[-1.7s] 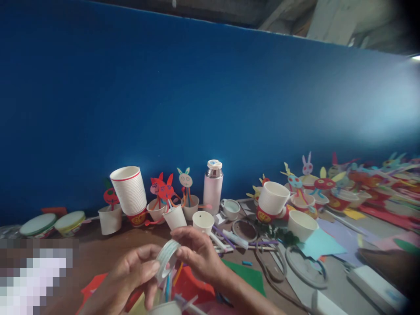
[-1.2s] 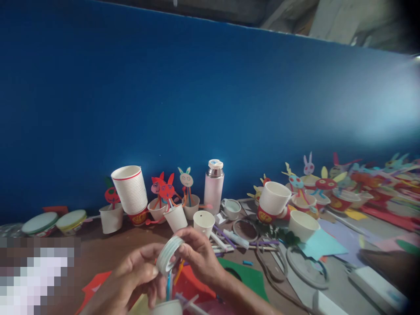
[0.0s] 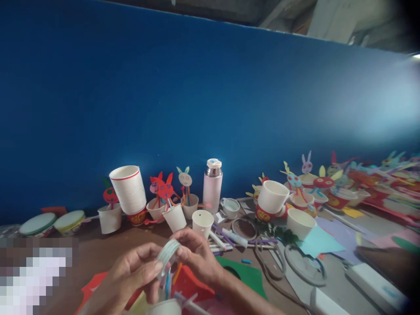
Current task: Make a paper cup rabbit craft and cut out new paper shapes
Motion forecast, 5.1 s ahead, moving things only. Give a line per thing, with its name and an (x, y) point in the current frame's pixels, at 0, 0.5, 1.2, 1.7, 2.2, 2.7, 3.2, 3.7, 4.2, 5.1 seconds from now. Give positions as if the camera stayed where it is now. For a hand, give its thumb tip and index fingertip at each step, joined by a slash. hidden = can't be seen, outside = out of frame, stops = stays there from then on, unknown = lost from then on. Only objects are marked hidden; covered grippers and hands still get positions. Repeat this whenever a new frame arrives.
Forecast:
clear tape roll: (167, 257) (166, 259) (168, 258) (170, 259) (172, 263) (173, 268) (171, 272) (171, 270) (171, 268) (160, 273)
left hand: (167, 258)/(169, 267) (163, 262)/(169, 266) (168, 260)/(172, 258) (165, 262)/(177, 255) (169, 263)/(173, 263) (172, 271)/(174, 278) (170, 271)/(172, 281) (170, 269)/(169, 280) (168, 265)/(167, 278) (162, 271)/(161, 278)
right hand: (178, 252)/(171, 244) (179, 254)/(173, 248) (180, 252)/(172, 247) (179, 252)/(173, 247) (179, 267)/(173, 252) (173, 276)/(172, 263) (178, 278)/(172, 266) (174, 273)/(170, 265) (173, 271)/(170, 264) (170, 273)/(166, 268)

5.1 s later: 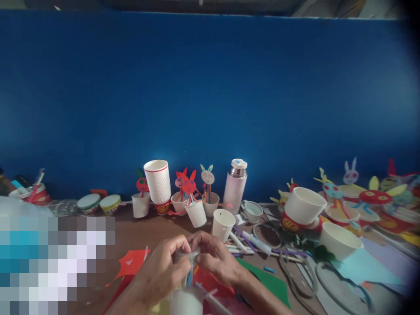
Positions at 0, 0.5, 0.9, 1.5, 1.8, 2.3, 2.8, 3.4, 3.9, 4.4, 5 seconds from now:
clear tape roll: (187, 259) (186, 256) (190, 252) (195, 248) (192, 247) (191, 246) (192, 249) (192, 251) (191, 250) (195, 242) (194, 242)
left hand: (189, 258)/(188, 264) (189, 259)/(189, 260) (191, 260)/(196, 255) (195, 249)/(198, 255) (198, 248)/(192, 257) (192, 248)/(198, 253) (193, 251)/(194, 258) (192, 252)/(184, 262) (184, 253)/(191, 260) (193, 251)/(199, 242) (194, 250)/(197, 246)
right hand: (196, 261)/(192, 256) (194, 256)/(191, 253) (199, 247)/(197, 245) (206, 236)/(199, 242) (201, 244)/(193, 239) (203, 243)/(195, 239) (202, 246)/(195, 243) (197, 254)/(192, 249) (200, 249)/(194, 245) (208, 231)/(200, 233) (196, 251)/(192, 232)

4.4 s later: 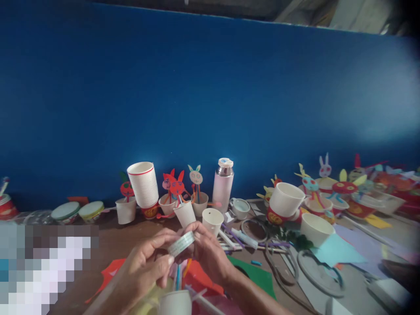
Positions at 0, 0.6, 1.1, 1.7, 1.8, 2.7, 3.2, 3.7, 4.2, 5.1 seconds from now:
clear tape roll: (181, 245) (180, 245) (179, 247) (179, 249) (179, 249) (172, 255) (175, 261) (178, 258) (178, 259) (170, 261)
left hand: (178, 255)/(185, 244) (180, 254)/(183, 249) (179, 253)/(185, 248) (176, 257)/(183, 248) (177, 258)/(184, 250) (175, 262)/(174, 265) (180, 259)/(173, 269) (177, 251)/(168, 269) (176, 245)/(165, 270) (165, 240)/(161, 265)
right hand: (194, 233)/(187, 235) (181, 255)/(178, 235) (188, 246)/(180, 236) (192, 237)/(181, 233) (193, 236)/(180, 234) (184, 249)/(176, 242) (185, 257)/(178, 252) (188, 252)/(179, 254) (187, 258)/(183, 255) (182, 263)/(179, 255)

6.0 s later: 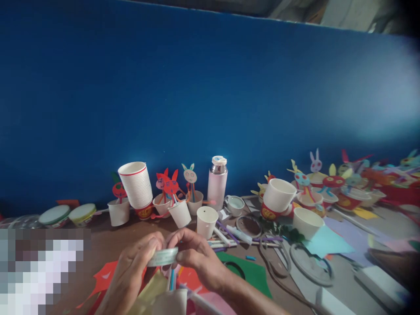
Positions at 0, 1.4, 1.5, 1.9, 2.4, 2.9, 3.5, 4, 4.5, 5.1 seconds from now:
clear tape roll: (163, 257) (173, 240) (173, 240) (172, 246) (171, 247) (173, 245) stops
left hand: (160, 238)/(155, 262) (171, 245)/(178, 245) (171, 247)/(177, 241) (171, 240)/(170, 259) (172, 245)/(174, 252) (168, 252)/(173, 251) (170, 257)/(174, 251) (175, 255)/(177, 247) (175, 246)/(177, 250) (174, 253)/(175, 253)
right hand: (175, 257)/(171, 251) (180, 232)/(175, 235) (180, 232)/(175, 238) (173, 243)/(170, 236) (173, 239)/(171, 247) (178, 241)/(175, 241) stops

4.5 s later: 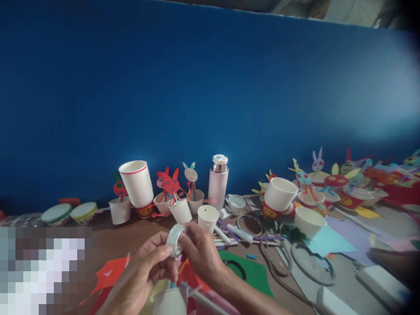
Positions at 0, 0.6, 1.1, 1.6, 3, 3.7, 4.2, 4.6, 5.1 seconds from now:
clear tape roll: (176, 241) (175, 243) (176, 240) (175, 241) (173, 232) (176, 234) (176, 235) (177, 236) (177, 241)
left hand: (176, 245)/(178, 248) (175, 251)/(176, 251) (173, 254)/(179, 246) (176, 250)/(178, 249) (179, 241)/(174, 234) (182, 245)/(178, 238) (182, 244)/(179, 238) (183, 243)/(179, 240) (182, 248)/(180, 250)
right hand: (180, 235)/(177, 237) (180, 236)/(176, 236) (181, 234)/(177, 235) (181, 236)/(177, 236) (182, 239)/(179, 236) (187, 236)/(182, 240) (186, 241)/(180, 245) (187, 235)/(180, 238) (186, 236)/(181, 242)

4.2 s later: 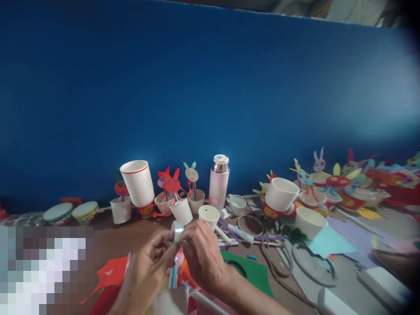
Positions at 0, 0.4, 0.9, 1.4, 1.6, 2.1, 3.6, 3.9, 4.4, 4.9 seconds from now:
clear tape roll: (177, 234) (178, 236) (178, 241) (177, 251) (177, 252) (177, 274) outside (171, 309) (169, 308) (169, 302)
left hand: (183, 244)/(180, 238) (184, 244)/(180, 240) (183, 248)/(181, 250) (182, 255)/(179, 266) (182, 258)/(178, 265) (180, 268)/(180, 244) (178, 274)/(182, 277) (176, 272)/(185, 281) (171, 272)/(182, 279) (166, 270)/(171, 283)
right hand: (187, 241)/(181, 245) (188, 235)/(181, 238) (187, 236)/(182, 242) (190, 237)/(185, 242) (189, 237)/(183, 243) (189, 247)/(185, 258) (182, 274)/(186, 271) (184, 267)/(186, 264) (177, 268)/(177, 251) (176, 267)/(179, 260)

